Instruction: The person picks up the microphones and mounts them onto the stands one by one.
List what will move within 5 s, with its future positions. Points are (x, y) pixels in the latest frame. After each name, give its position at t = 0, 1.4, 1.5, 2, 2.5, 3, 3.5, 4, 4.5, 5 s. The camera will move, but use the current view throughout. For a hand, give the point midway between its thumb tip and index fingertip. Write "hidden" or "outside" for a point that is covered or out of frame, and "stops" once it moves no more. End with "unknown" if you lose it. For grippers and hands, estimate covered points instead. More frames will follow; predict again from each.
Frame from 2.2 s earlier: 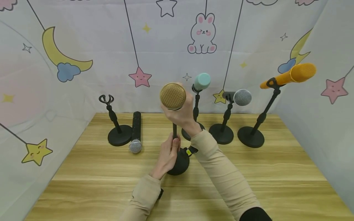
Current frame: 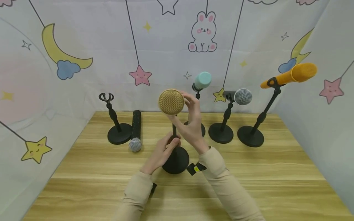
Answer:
gold-headed microphone: (171, 102) (170, 103) (170, 103) (170, 103) (170, 103) (170, 103) (170, 111) (171, 126) stops
left hand: (177, 139) (177, 151) stops
right hand: (172, 104) (168, 140) stops

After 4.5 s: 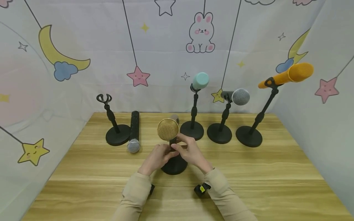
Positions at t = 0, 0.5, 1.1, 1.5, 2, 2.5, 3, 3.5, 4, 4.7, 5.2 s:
gold-headed microphone: (169, 127) (169, 127) (169, 127) (169, 127) (169, 127) (169, 127) (169, 127) (168, 126) (163, 114) (157, 101) (157, 95)
black microphone stand: (174, 153) (174, 153) (174, 153) (174, 154) (174, 153) (174, 154) (174, 153) (174, 152) (169, 139) (164, 126) (163, 121)
left hand: (175, 153) (174, 153) (175, 152) (175, 151) (174, 152) (174, 153) (174, 153) (174, 151) (169, 143) (164, 131) (162, 123)
right hand: (167, 140) (167, 140) (168, 141) (166, 140) (166, 141) (167, 141) (167, 141) (169, 141) (179, 142) (183, 145) (183, 144)

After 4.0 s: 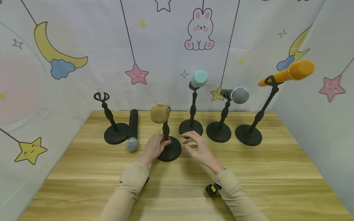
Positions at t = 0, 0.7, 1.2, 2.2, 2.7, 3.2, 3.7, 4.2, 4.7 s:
gold-headed microphone: (161, 113) (156, 99) (155, 93) (156, 90) stops
black microphone stand: (168, 138) (162, 125) (162, 119) (161, 116) stops
left hand: (168, 141) (162, 129) (161, 122) (161, 120) (160, 124) (154, 124) (135, 123) (105, 125) (93, 126)
right hand: (177, 140) (182, 144) (181, 143) (181, 144) (181, 145) (179, 146) (167, 147) (145, 141) (135, 138)

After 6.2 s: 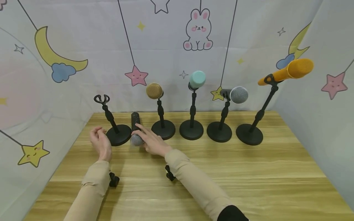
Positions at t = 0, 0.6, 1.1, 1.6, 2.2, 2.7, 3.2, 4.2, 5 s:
black microphone with silver head: (136, 130) (146, 129) (158, 129) (168, 129) (181, 130) (191, 132) (199, 133) (218, 130) (222, 121)
black microphone stand: (113, 123) (113, 123) (113, 123) (113, 123) (113, 124) (119, 129) (129, 135) (164, 146) (185, 148)
left hand: (100, 128) (106, 127) (108, 125) (108, 119) (107, 117) (116, 119) (128, 124) (165, 137) (186, 138)
right hand: (135, 139) (144, 134) (160, 127) (174, 123) (192, 121) (200, 121) (205, 119) (221, 116) (227, 111)

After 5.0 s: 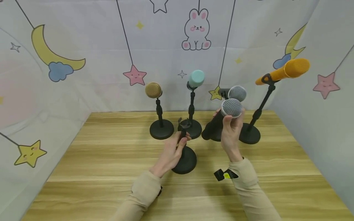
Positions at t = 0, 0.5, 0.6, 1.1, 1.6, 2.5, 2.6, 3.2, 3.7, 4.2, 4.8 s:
black microphone with silver head: (221, 119) (212, 111) (206, 110) (195, 111) (193, 116) (194, 118) stops
left hand: (185, 137) (190, 139) (190, 139) (190, 139) (189, 140) (190, 140) (190, 140) (190, 134) (184, 126) stops
right hand: (225, 110) (217, 105) (212, 104) (196, 110) (180, 111) (181, 113) stops

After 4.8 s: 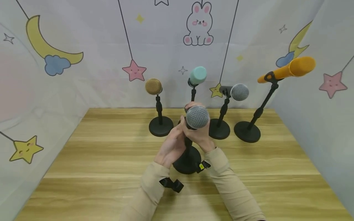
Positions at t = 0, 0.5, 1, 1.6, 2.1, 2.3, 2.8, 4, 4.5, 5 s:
black microphone with silver head: (196, 118) (196, 118) (196, 119) (195, 119) (196, 121) (195, 122) (194, 122) (194, 125) stops
left hand: (183, 123) (184, 123) (184, 124) (184, 124) (183, 125) (183, 125) (186, 130) (194, 141) stops

